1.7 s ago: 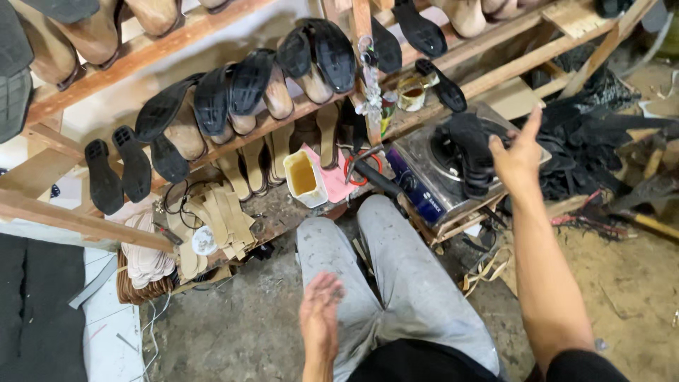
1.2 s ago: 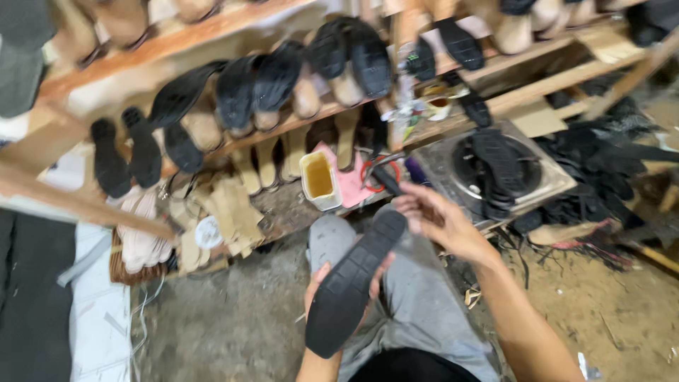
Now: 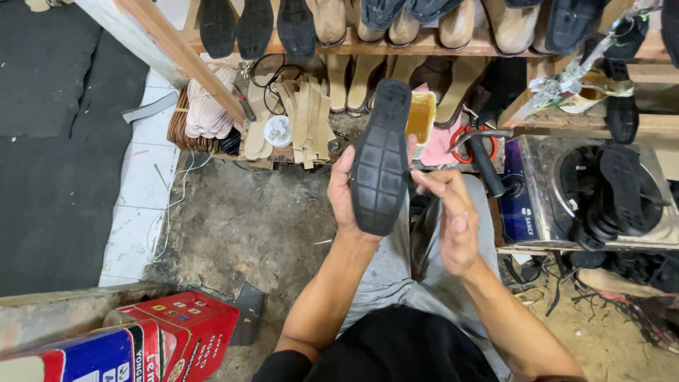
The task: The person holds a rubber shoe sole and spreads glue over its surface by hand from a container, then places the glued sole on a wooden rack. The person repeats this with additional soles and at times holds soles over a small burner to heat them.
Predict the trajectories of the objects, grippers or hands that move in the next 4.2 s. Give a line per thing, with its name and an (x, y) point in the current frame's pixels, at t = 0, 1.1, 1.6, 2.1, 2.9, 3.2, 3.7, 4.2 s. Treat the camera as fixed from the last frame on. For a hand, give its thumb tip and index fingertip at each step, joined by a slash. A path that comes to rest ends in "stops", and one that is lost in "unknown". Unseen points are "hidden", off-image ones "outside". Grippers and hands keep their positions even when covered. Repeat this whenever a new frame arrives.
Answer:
black rubber shoe sole: (381, 159) (344, 189) (342, 229) (356, 234) (341, 221) (337, 224) (345, 207) (372, 182)
left hand: (347, 149)/(387, 125) (316, 170)/(345, 139) (318, 222)/(356, 176) (327, 231)/(367, 184) (316, 220)/(340, 192) (315, 213)/(340, 185) (323, 217)/(342, 173) (340, 209)/(361, 156)
right hand: (461, 215)/(418, 175) (415, 174)/(419, 135) (406, 142)/(419, 141) (467, 206)/(406, 177) (389, 236)/(373, 207) (406, 199)/(390, 192) (403, 138)/(418, 138) (431, 239)/(389, 201)

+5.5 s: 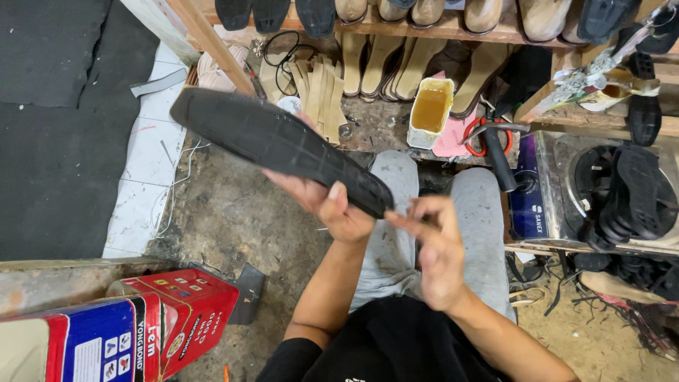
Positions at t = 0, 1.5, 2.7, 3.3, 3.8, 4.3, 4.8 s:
black rubber shoe sole: (281, 146) (361, 220) (365, 183) (366, 172) (373, 175) (391, 208) (552, 266)
left hand: (333, 191)/(264, 145) (315, 183)/(376, 154) (325, 182)/(366, 142) (327, 174)/(370, 128) (326, 161)/(378, 129) (337, 183)/(397, 153) (469, 223)/(486, 211)
right hand: (415, 244)/(398, 200) (427, 234)/(398, 184) (443, 196)/(399, 164) (423, 253)/(377, 222) (392, 269)/(367, 222) (403, 275)/(394, 222) (551, 258)/(583, 224)

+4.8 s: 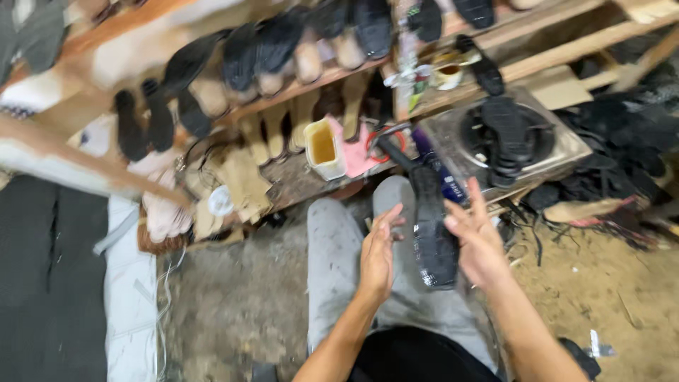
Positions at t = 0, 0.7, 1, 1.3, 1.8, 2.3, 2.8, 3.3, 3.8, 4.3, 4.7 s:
black rubber shoe sole: (433, 226) (538, 65) (501, 58) stops
black rubber shoe sole: (507, 129) (507, 129) (507, 129) (510, 133) (402, 179) (278, 278) (254, 249) (243, 208) (225, 213) (169, 246) (242, 264)
left hand: (382, 224)/(395, 208) (317, 269)/(324, 253) (322, 275)/(323, 262) (332, 266)/(333, 256) (372, 233)/(407, 228) (265, 273)/(285, 250) (247, 249)/(267, 214) (242, 214)/(261, 174) (223, 227)/(235, 185) (227, 263)/(180, 244) (253, 250)/(280, 220)
right hand: (455, 219)/(471, 180) (540, 34)/(537, 32) (526, 87)/(548, 66) (493, 173)/(541, 123) (439, 207)/(434, 140) (325, 174)/(327, 151) (321, 193)/(322, 189) (336, 255)/(307, 229) (320, 277)/(298, 236) (326, 245)/(306, 220) (324, 170)/(319, 150)

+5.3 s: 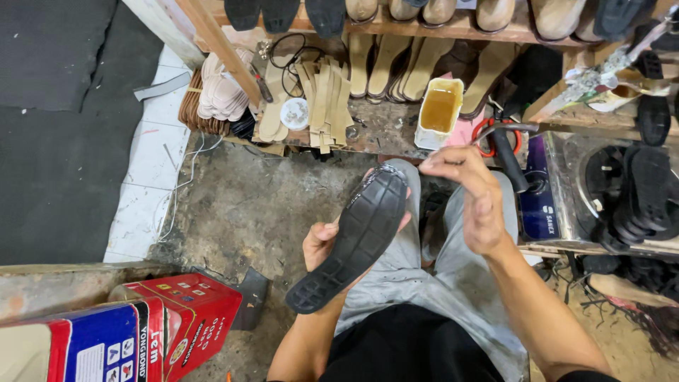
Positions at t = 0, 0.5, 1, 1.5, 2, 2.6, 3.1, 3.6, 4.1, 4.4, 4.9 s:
black rubber shoe sole: (352, 238) (361, 242) (346, 240) (362, 223) (390, 199) (403, 180) (391, 150) (324, 151) (367, 221) (375, 232) (379, 230)
left hand: (327, 231)/(374, 173) (334, 231)/(374, 210) (338, 213)/(355, 197) (346, 222)/(367, 180) (363, 208)/(385, 161) (371, 197)/(395, 146) (364, 180)/(378, 123) (356, 194)/(304, 133) (341, 180)/(373, 156) (354, 206)/(396, 174) (361, 204)/(394, 160)
right hand: (485, 196)/(428, 171) (474, 238)/(422, 190) (436, 144)/(438, 126) (441, 149)/(441, 152) (470, 254)/(417, 208) (455, 242)/(421, 193) (436, 269)/(408, 216) (426, 274)/(406, 221) (437, 194)/(452, 133) (431, 121)/(439, 99) (453, 152)/(443, 150)

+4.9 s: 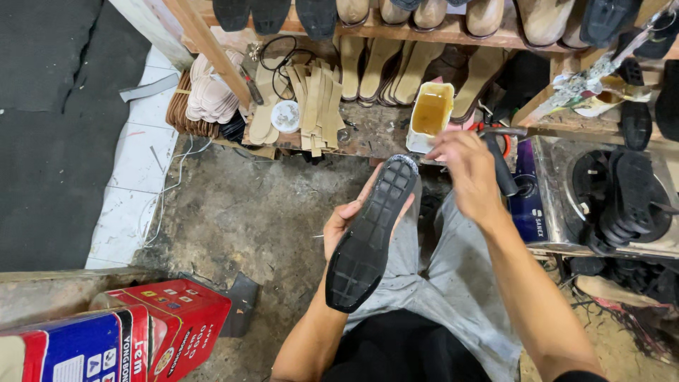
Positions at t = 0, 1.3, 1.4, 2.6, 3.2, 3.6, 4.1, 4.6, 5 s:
black rubber shoe sole: (370, 233) (386, 217) (389, 215) (442, 216) outside outside outside stops
black rubber shoe sole: (635, 191) (635, 191) (635, 191) (635, 191) (635, 191) (635, 191) (635, 191) (647, 198) (667, 185)
left hand: (352, 207)/(385, 164) (351, 193)/(393, 155) (356, 199)/(397, 155) (417, 202)/(438, 156) (444, 236)/(455, 220) (344, 231)/(357, 223) (337, 246)/(341, 231) (399, 235)/(406, 222) (446, 263)/(463, 251)
right hand: (443, 156)/(433, 153) (448, 228)/(418, 185) (441, 229)/(416, 184) (468, 228)/(483, 183) outside outside outside (607, 221)/outside (620, 204)/outside

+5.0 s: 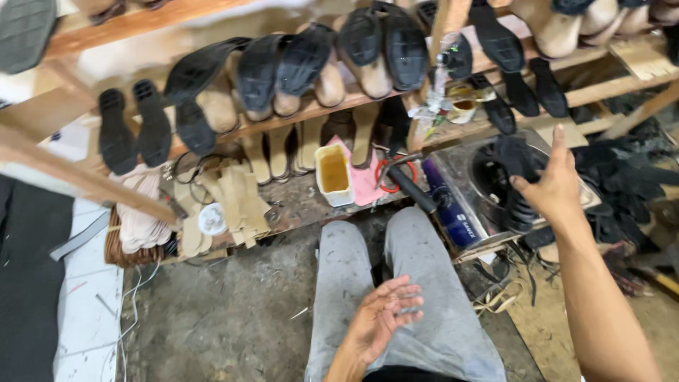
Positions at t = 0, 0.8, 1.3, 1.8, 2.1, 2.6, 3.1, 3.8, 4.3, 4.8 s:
black rubber shoe sole: (517, 164) (266, 328) (270, 270) (284, 245) (273, 246) (211, 272) (280, 291) (273, 321) (285, 323) (290, 319)
left hand: (394, 297)/(407, 278) (247, 314)/(265, 281) (253, 270)/(270, 228) (264, 252)/(274, 198) (257, 257)/(247, 210) (246, 288)/(174, 275) (249, 280)/(279, 237) (252, 322)/(284, 255) (264, 319)/(293, 286) (268, 320)/(296, 278)
right hand: (507, 186)/(555, 126) (329, 196)/(333, 176) (347, 228)/(329, 215) (352, 304)/(323, 258) (345, 335)/(325, 282) (348, 334)/(326, 291) (341, 217)/(336, 176) (371, 223)/(326, 224) (363, 284)/(324, 250) (362, 276)/(322, 239)

